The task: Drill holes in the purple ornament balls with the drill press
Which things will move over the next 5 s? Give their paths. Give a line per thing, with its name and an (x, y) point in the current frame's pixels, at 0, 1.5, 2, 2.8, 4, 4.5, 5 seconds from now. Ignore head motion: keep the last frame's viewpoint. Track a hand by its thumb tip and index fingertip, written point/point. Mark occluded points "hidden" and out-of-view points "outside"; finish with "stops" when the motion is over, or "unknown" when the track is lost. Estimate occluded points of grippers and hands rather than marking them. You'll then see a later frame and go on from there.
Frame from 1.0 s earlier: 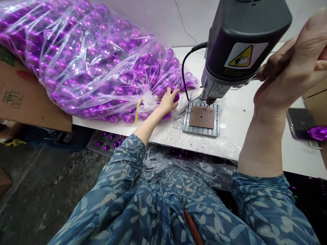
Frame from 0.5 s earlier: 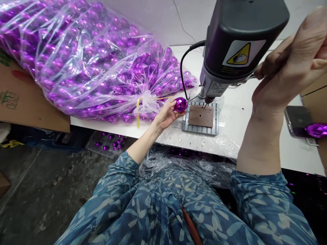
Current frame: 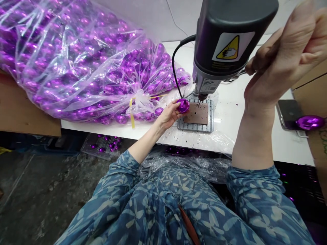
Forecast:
drill press feed lever: (253, 65) (255, 68) (250, 69) (238, 80) (252, 65) hidden hidden
purple ornament ball: (183, 105) (197, 110) (197, 109) (198, 110) (191, 133) hidden hidden
left hand: (183, 102)/(182, 101) (200, 117)/(197, 105) (200, 116)/(197, 105) (200, 116)/(197, 105) (195, 140)/(194, 131) (176, 124)/(180, 122) (161, 98)/(163, 95)
right hand: (322, 7)/(283, 51) (322, 18)/(277, 50) (303, 15)/(277, 56) (260, 82)/(252, 97) outside/(282, 41) unknown

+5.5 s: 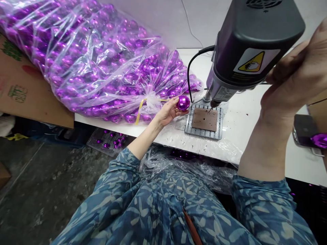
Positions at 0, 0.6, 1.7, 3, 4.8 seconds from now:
drill press feed lever: hidden (273, 77) (272, 79) (256, 92) (271, 79)
purple ornament ball: (183, 103) (200, 111) (206, 117) (206, 116) (188, 160)
left hand: (180, 98)/(184, 98) (201, 113)/(198, 106) (208, 122)/(206, 111) (209, 123)/(206, 111) (189, 172)/(193, 165)

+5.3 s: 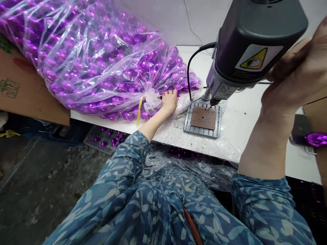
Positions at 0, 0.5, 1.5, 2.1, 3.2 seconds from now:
drill press feed lever: hidden hidden (275, 76) (272, 76) (259, 88)
purple ornament ball: (177, 97) (179, 97) (201, 110) (204, 115) (205, 114)
left hand: (175, 99)/(176, 93) (181, 90)/(179, 89) (203, 112)/(200, 106) (206, 121)/(205, 110) (208, 121)/(205, 110)

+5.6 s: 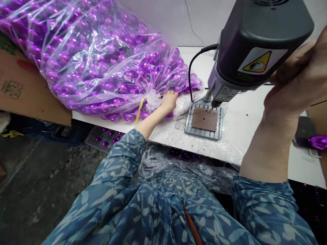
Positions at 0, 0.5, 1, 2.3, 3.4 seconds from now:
drill press feed lever: hidden (276, 79) hidden (276, 80) (258, 92)
purple ornament ball: hidden (180, 88) (186, 105) (205, 115) (205, 117)
left hand: (174, 101)/(179, 98) (182, 94)/(184, 86) (187, 104)/(188, 102) (206, 122)/(204, 110) (207, 123)/(205, 112)

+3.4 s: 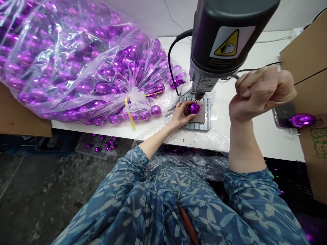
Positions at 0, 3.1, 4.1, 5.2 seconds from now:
drill press feed lever: (237, 77) (249, 63) (250, 65) (236, 79)
purple ornament ball: (159, 88) (177, 104) (195, 108) (195, 108)
left hand: (196, 115)/(194, 103) (178, 100)/(177, 97) (197, 115)/(194, 103) (197, 115)/(194, 104)
right hand: (268, 71)/(257, 92) outside/(280, 41) (326, 4)/(281, 41) (253, 85)/(248, 99)

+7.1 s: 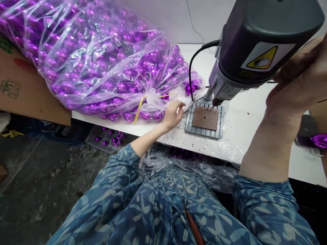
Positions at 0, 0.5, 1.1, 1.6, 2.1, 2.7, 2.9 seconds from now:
drill press feed lever: hidden hidden (280, 77) (283, 77) (284, 77) (268, 88) (264, 90)
purple ornament ball: hidden (184, 85) (192, 114) (203, 112) (206, 115) stops
left hand: (181, 108)/(186, 109) (189, 90)/(188, 81) (191, 113)/(190, 109) (204, 116)/(202, 107) (208, 122)/(207, 110) stops

